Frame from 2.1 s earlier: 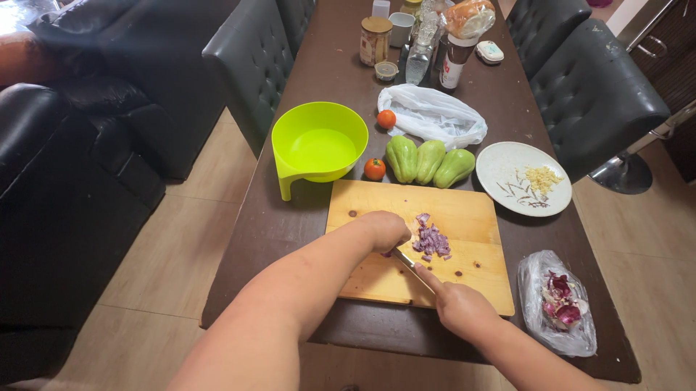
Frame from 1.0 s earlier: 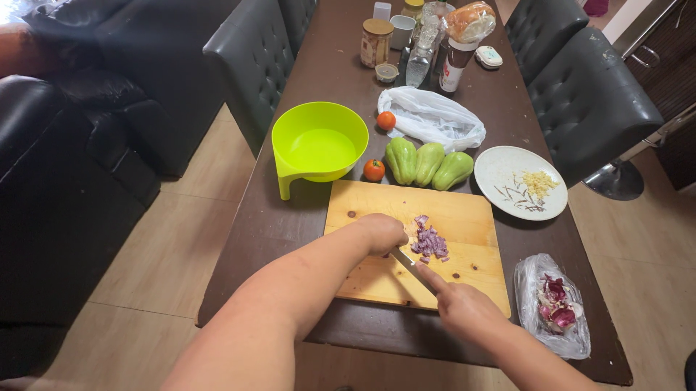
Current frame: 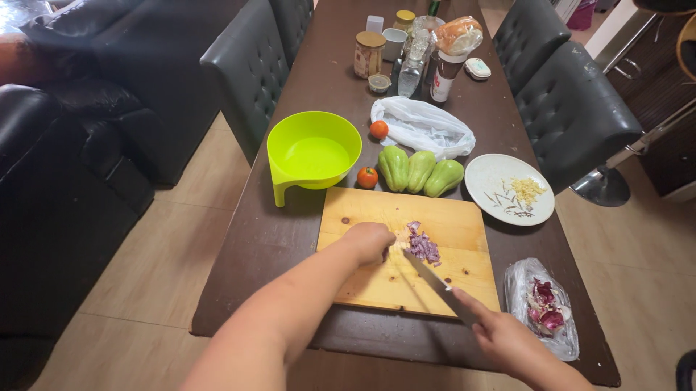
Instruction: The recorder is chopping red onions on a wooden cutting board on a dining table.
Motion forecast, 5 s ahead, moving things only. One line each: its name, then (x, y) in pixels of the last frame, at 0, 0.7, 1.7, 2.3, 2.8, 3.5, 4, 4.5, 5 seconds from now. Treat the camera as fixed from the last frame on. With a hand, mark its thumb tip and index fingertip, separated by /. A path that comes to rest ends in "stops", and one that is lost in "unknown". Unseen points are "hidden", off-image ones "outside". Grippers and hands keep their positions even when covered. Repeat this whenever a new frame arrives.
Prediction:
steel chef's knife: (448, 295) (413, 270) (410, 274) (413, 278) (411, 274) (402, 272) stops
left hand: (382, 255)/(384, 252) (383, 247)/(383, 246) (381, 246)/(382, 244) (380, 244)/(381, 243) (382, 247)/(380, 243) (382, 247)/(381, 244) (382, 238)/(379, 240) (384, 243)/(381, 242) (381, 248)/(380, 248)
right hand: (473, 328)/(455, 285) (433, 295)/(418, 260) (427, 303)/(419, 263) (430, 302)/(417, 261) (423, 301)/(417, 257) (413, 297)/(405, 256) (427, 293)/(410, 253) (410, 294)/(402, 255) (421, 290)/(407, 252)

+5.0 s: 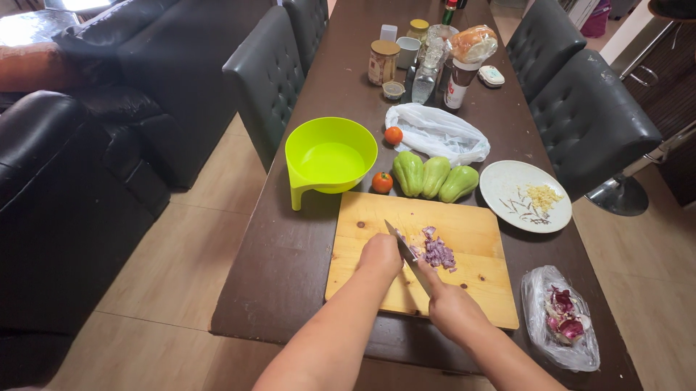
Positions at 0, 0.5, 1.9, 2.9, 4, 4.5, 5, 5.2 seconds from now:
steel chef's knife: (420, 276) (415, 275) (426, 285) (442, 283) (504, 306) (476, 264) (496, 305) (478, 319)
left hand: (397, 255)/(396, 254) (401, 243)/(398, 247) (400, 267)/(398, 256) (407, 251)/(409, 252) (425, 262)/(439, 237) (404, 247)/(398, 220) (438, 260)/(432, 229) (434, 281)/(416, 237)
right hand: (438, 298)/(424, 260) (425, 298)/(421, 259) (437, 313)/(434, 271) (450, 310)/(455, 276) (521, 343)/(527, 317) (494, 284)/(492, 276) (512, 335)/(509, 317) (493, 349)/(493, 328)

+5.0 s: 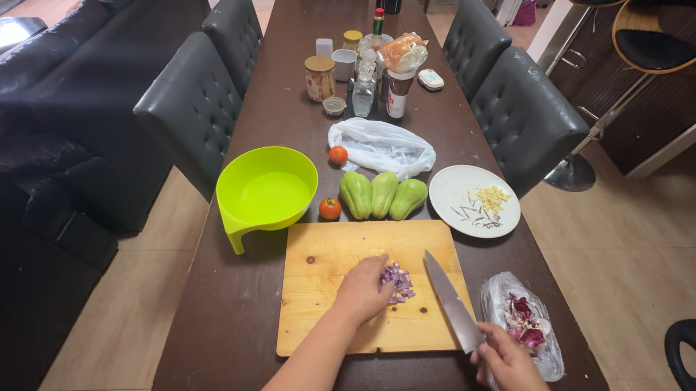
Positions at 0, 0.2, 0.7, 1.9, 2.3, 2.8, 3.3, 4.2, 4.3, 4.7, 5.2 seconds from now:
steel chef's knife: (459, 317) (446, 333) (414, 331) (426, 310) (457, 287) (498, 247) (506, 233) (517, 241) (520, 242) (529, 249) (512, 246)
pile of chopped red onion: (396, 282) (390, 283) (394, 280) (408, 264) (436, 242) (472, 210) (478, 215) stops
left hand: (390, 287)/(380, 254) (387, 312)/(365, 265) (395, 302)/(383, 266) (404, 276)/(402, 247) (433, 255)/(429, 227) (474, 225)/(462, 198) (469, 212)/(466, 208) (478, 225)/(495, 202) (473, 223)/(489, 200) (462, 213)/(461, 200) (472, 208)/(471, 202)
right hand: (478, 347)/(473, 328) (463, 362)/(461, 340) (429, 352)/(423, 330) (439, 331)/(435, 313) (472, 304)/(466, 287) (514, 259)/(505, 245) (533, 250)/(518, 234) (537, 248)/(520, 238) (542, 251)/(524, 240) (550, 258)/(536, 248) (530, 260)/(522, 241)

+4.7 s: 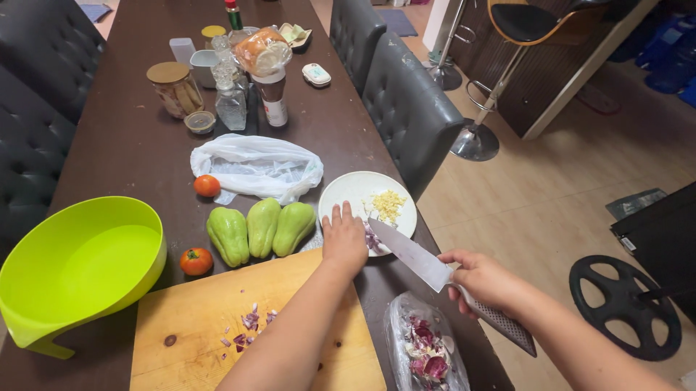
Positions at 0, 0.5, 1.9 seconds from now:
steel chef's knife: (428, 268) (408, 271) (332, 353)
left hand: (357, 234)/(356, 217) (370, 224)/(369, 217) (254, 389)/(213, 350)
right hand: (449, 277)/(436, 264) (427, 286)/(418, 263) (353, 375)/(348, 350)

